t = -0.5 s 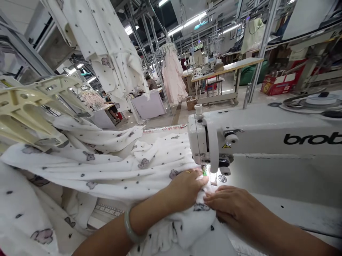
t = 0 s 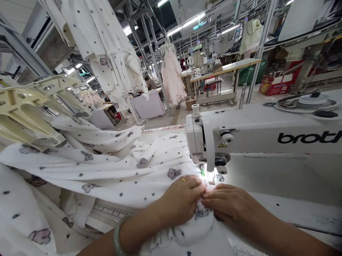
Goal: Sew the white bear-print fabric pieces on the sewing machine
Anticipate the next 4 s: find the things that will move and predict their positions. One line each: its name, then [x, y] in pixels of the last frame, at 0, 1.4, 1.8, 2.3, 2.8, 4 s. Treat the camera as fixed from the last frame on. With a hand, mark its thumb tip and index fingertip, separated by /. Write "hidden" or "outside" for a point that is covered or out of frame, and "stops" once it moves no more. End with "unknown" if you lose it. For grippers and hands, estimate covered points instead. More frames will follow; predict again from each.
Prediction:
left hand: [201, 197]/[209, 194] [198, 178]/[197, 186] [198, 196]/[200, 191] [207, 200]/[207, 197] [202, 190]/[202, 190] [197, 187]/[201, 180]
right hand: [209, 201]/[205, 215] [212, 198]/[211, 206] [215, 207]/[218, 218] [216, 209]/[224, 221] [212, 186]/[206, 185] [213, 192]/[209, 198]

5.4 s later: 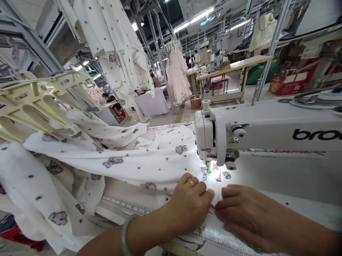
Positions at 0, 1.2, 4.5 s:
white bear-print garment panel: [147, 164] [143, 162] [98, 149]
cream plastic clip hanger: [37, 107] [37, 107] outside
left hand: [203, 196]/[208, 197] [208, 184]/[206, 188] outside
right hand: [221, 220]/[232, 230] [221, 204]/[211, 203] unknown

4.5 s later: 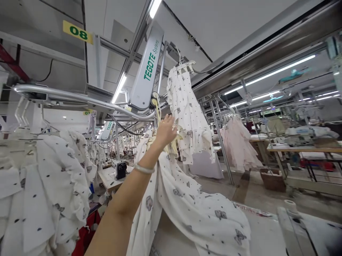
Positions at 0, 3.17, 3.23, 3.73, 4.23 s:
left hand: [176, 126]/[175, 117] [212, 214]/[216, 222] [212, 212]/[220, 221] [238, 252]/outside outside

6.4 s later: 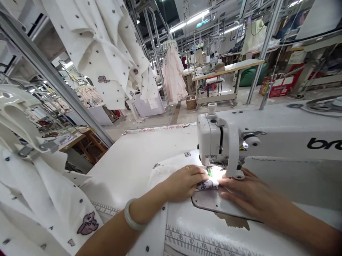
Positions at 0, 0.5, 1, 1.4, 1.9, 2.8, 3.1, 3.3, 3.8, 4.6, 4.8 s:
long white bear-print fabric strip: [167, 181] [167, 181] [165, 178] [165, 178] [167, 176] [168, 175] [168, 174] [173, 195] [176, 197] [177, 196] [178, 195]
left hand: [198, 182]/[211, 182] [202, 190]/[212, 192] [202, 184]/[210, 184] [203, 184]/[211, 185] [198, 177]/[209, 176] unknown
right hand: [221, 193]/[217, 186] [224, 197]/[218, 194] [223, 196]/[212, 184] [221, 193]/[212, 186] [221, 193]/[213, 180] [211, 208]/[205, 203] [220, 228]/[218, 211] [221, 200]/[217, 200] [217, 193]/[211, 181] [219, 194]/[209, 188] [220, 190]/[211, 186]

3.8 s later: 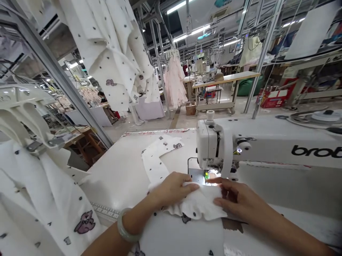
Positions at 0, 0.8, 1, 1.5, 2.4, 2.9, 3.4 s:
long white bear-print fabric strip: [174, 199] [175, 198] [176, 197] [174, 199] [177, 193] [174, 192] [171, 193]
left hand: [198, 186]/[190, 191] [200, 198]/[209, 192] [198, 194]/[207, 187] [198, 192]/[209, 189] [195, 187]/[206, 182] [194, 180]/[202, 173] [146, 204]/[140, 214]
right hand: [213, 196]/[207, 185] [215, 197]/[206, 191] [216, 193]/[208, 190] [216, 194]/[208, 193] [216, 198]/[209, 193] [218, 197]/[213, 195] [200, 251]/[183, 214]

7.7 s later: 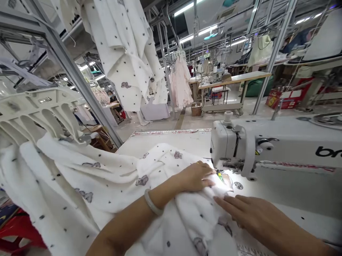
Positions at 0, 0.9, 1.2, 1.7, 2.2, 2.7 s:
left hand: [215, 183]/[217, 178] [215, 189]/[210, 189] [213, 185]/[202, 182] [213, 188]/[209, 186] [214, 186]/[211, 183] [217, 182]/[217, 182]

